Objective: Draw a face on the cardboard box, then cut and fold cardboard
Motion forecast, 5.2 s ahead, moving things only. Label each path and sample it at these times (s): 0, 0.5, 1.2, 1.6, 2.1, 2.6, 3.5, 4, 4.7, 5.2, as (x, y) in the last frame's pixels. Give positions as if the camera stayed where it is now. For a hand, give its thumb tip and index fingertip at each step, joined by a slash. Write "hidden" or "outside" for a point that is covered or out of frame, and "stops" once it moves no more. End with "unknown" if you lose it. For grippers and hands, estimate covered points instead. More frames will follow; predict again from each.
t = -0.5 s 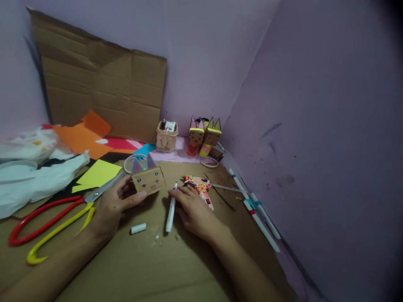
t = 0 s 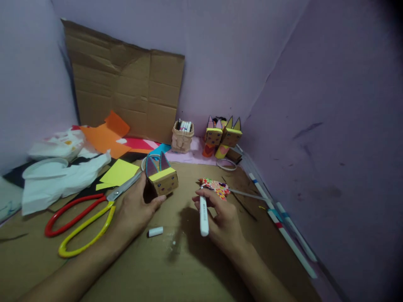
small cardboard box with cat ears and face: (162, 180) (163, 189) stops
white marker with purple band: (203, 214) (218, 192) (211, 214) (204, 214) (205, 219) (305, 237) (285, 222) stops
white cap of purple marker: (156, 232) (156, 230) (169, 222) (172, 223) (173, 228) (291, 204) hidden hidden hidden hidden
left hand: (165, 193)/(154, 171) (150, 233)/(149, 235) (171, 226)/(171, 230) (175, 227)/(176, 230) (173, 228)/(178, 234) (127, 178)/(123, 169) unknown
right hand: (199, 205)/(195, 195) (204, 197)/(199, 194) (197, 208)/(189, 219) (191, 211)/(189, 220) (187, 216)/(185, 223) (314, 257)/(286, 218) (300, 245)/(274, 219) (300, 249)/(274, 221) stops

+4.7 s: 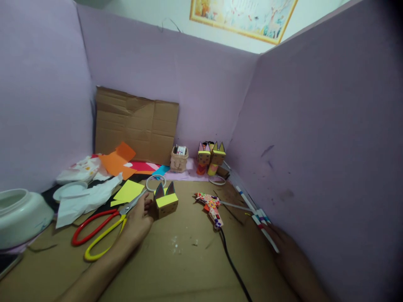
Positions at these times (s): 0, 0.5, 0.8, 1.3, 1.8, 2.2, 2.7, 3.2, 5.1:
small cardboard box with cat ears and face: (166, 202) (166, 202) (166, 203) (166, 202) (166, 203) (167, 203) (167, 202) (166, 203) (173, 209)
right hand: (282, 249)/(261, 227) (283, 250)/(261, 225) (279, 247)/(264, 225) (283, 252)/(268, 230) (282, 252)/(267, 230) (283, 252)/(268, 231) (283, 251)/(268, 231) (279, 247)/(267, 230) (275, 239)/(271, 232)

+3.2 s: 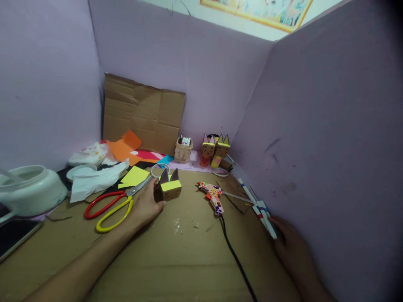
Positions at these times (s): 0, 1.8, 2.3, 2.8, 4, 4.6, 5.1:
small cardboard box with cat ears and face: (170, 188) (177, 193) (170, 189) (175, 194) (174, 191) (177, 202) (178, 204)
white marker with blue band: (248, 192) (248, 192) (248, 192) (249, 190) (250, 181) (206, 215) (192, 248)
white cap of blue marker: (241, 181) (241, 181) (241, 181) hidden (245, 168) (196, 191) (180, 238)
left hand: (164, 200)/(160, 178) (175, 195)/(172, 182) (167, 191)/(168, 178) (172, 194)/(171, 181) (174, 199)/(173, 181) (173, 203)/(166, 176) (175, 238)/(170, 246)
right hand: (278, 236)/(267, 220) (274, 228)/(271, 222) (283, 223)/(279, 217) (244, 185)/(247, 184) (248, 178)/(245, 172) (202, 202)/(203, 200) (186, 236)/(181, 258)

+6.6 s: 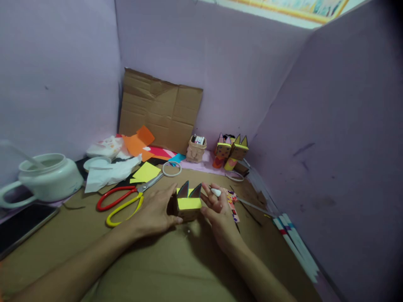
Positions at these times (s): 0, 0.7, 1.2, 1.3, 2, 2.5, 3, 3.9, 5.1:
small cardboard box with cat ears and face: (188, 206) (198, 212) (196, 211) (195, 209) (206, 204) (205, 210) stops
white marker with blue band: (215, 192) (222, 203) (242, 207) (260, 209) (256, 215) (262, 218) (255, 223) (257, 234) (252, 234)
right hand: (201, 205)/(212, 187) (208, 217)/(213, 191) (231, 200)/(230, 190) (249, 198)/(237, 192) (245, 200)/(235, 195) (250, 204)/(237, 198) (236, 212)/(231, 207) (230, 219)/(230, 225) (225, 221)/(226, 223)

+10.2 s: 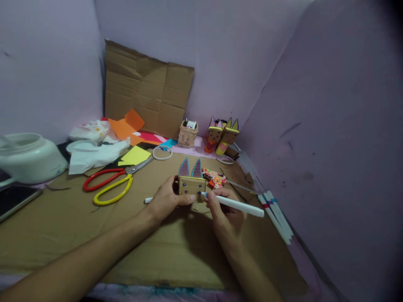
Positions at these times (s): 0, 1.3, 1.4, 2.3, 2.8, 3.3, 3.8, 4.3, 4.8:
white marker with blue band: (233, 204) (225, 200) (225, 200) (221, 201) (221, 201) (221, 202) (223, 201) stops
right hand: (210, 193)/(210, 197) (205, 189)/(201, 187) (203, 190)/(201, 190) (201, 193)/(198, 192) (200, 192)/(197, 191) (200, 193)/(197, 193) (201, 192)/(199, 193) (201, 192)/(199, 192) (205, 191)/(202, 192)

